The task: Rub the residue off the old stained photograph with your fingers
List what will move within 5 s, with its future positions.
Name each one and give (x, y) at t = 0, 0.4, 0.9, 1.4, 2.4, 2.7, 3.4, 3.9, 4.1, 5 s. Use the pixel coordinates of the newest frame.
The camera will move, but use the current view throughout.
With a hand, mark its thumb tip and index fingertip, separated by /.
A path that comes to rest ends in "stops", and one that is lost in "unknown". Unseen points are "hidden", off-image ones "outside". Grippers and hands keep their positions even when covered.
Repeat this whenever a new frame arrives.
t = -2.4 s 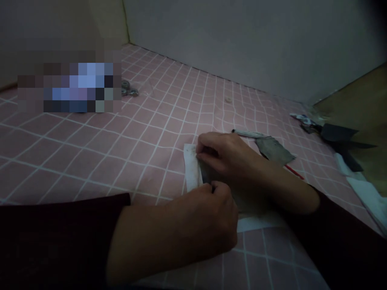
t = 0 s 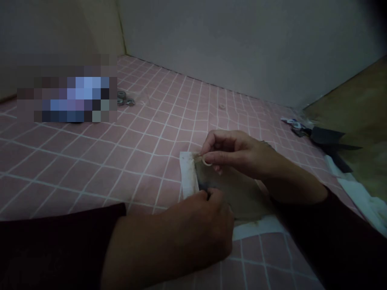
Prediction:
small pale ring: (207, 160) (206, 161) (205, 154) (204, 160) hidden hidden (200, 171) (195, 167) hidden hidden
left hand: (219, 225)/(215, 221) (218, 223)/(214, 220) (214, 223)/(211, 225) (213, 222)/(210, 226) (211, 228)/(207, 229) (212, 227)/(209, 224) (218, 226)/(215, 221) (216, 227)/(206, 228) (219, 230)/(210, 227) (216, 234)/(210, 228)
right hand: (204, 159)/(208, 160) (206, 161)/(207, 160) (204, 153)/(196, 150) (200, 158)/(204, 160) (201, 167)/(204, 174) (201, 169)/(206, 177) (194, 169)/(204, 169) (199, 168)/(204, 171) (200, 173)/(205, 178) (200, 173)/(204, 180)

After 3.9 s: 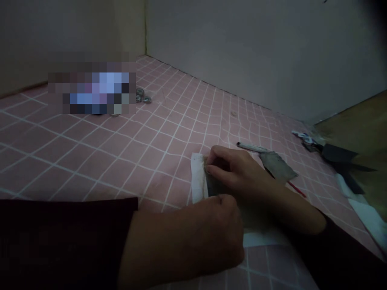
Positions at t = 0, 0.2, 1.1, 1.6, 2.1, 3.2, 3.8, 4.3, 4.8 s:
left hand: (225, 232)/(214, 231) (227, 235)/(218, 231) (224, 238)/(218, 232) stops
right hand: (211, 171)/(217, 174) (211, 175)/(216, 181) (211, 176)/(216, 184) (211, 169)/(218, 176) (210, 175)/(217, 181) (208, 178)/(216, 186) (209, 168)/(213, 174) (212, 163)/(213, 169) (212, 170)/(216, 177)

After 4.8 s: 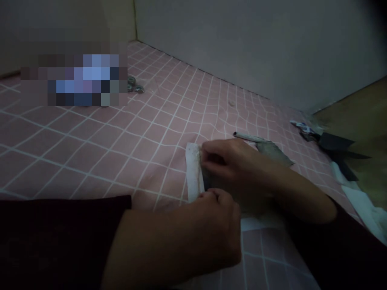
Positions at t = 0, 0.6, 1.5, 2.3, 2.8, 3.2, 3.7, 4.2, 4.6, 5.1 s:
right hand: (208, 160)/(211, 167) (207, 154)/(207, 159) (209, 163)/(214, 170) (215, 160)/(220, 167) (215, 170)/(221, 175) (217, 160)/(222, 167) (211, 170)/(219, 176) (214, 158)/(218, 165) (215, 161)/(218, 167) (214, 165)/(220, 171)

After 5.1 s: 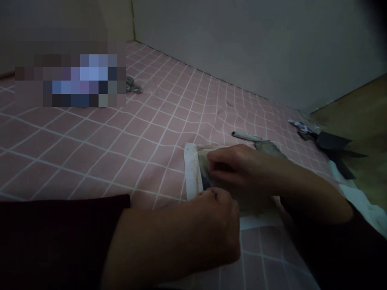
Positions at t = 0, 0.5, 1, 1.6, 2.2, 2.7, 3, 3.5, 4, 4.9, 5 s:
left hand: (221, 224)/(212, 221) (217, 221)/(210, 222) (222, 217)/(213, 218) (228, 221)/(215, 220) (223, 218)/(214, 220) (213, 220)/(209, 221) (215, 219)/(209, 219) (217, 219)/(211, 220) (220, 221)/(211, 221) (215, 219)/(211, 220) (214, 220)/(211, 221)
right hand: (213, 164)/(218, 170) (206, 155)/(211, 162) (204, 163)/(212, 170) (206, 157)/(212, 165) (206, 153)/(211, 161) (207, 162)/(211, 168) (207, 158)/(211, 165) (204, 159)/(210, 165) (204, 158)/(213, 165) (211, 156)/(217, 164) (212, 157)/(217, 163)

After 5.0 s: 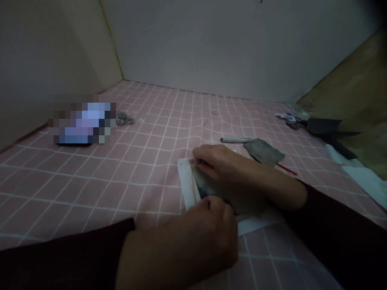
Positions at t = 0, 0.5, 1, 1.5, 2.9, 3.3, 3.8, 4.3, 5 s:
small pale ring: hidden hidden hidden hidden (217, 148) (219, 153) (213, 157) hidden hidden
left hand: (214, 230)/(212, 231) (213, 229)/(212, 227) (213, 229)/(212, 229) (212, 227)/(212, 226) (218, 220)/(220, 225) (219, 218)/(220, 224) (217, 221)/(218, 225) (219, 224)/(217, 221) (218, 220)/(222, 222)
right hand: (203, 168)/(208, 174) (208, 178)/(215, 183) (202, 171)/(208, 176) (199, 172)/(204, 178) (215, 143)/(209, 144) (220, 155)/(218, 151) (213, 156)/(210, 156) (215, 166)/(216, 171) (230, 163)/(230, 164)

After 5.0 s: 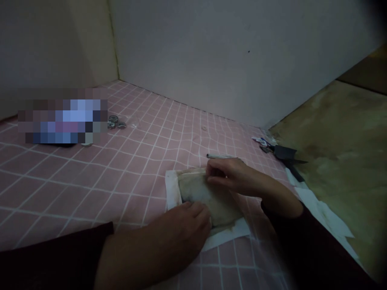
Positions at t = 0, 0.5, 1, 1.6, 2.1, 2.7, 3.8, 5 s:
left hand: (198, 232)/(201, 233) (195, 238)/(200, 233) (197, 236)/(205, 227) (205, 234)/(205, 228) (206, 231)/(206, 224) (205, 232)/(207, 224) (204, 232)/(206, 225) (195, 234)/(204, 225)
right hand: (213, 178)/(214, 180) (207, 183)/(212, 188) (202, 186)/(206, 193) (207, 180)/(210, 185) (200, 184)/(203, 191) (203, 179)/(205, 184) (199, 176)/(201, 182) (194, 178)/(196, 185)

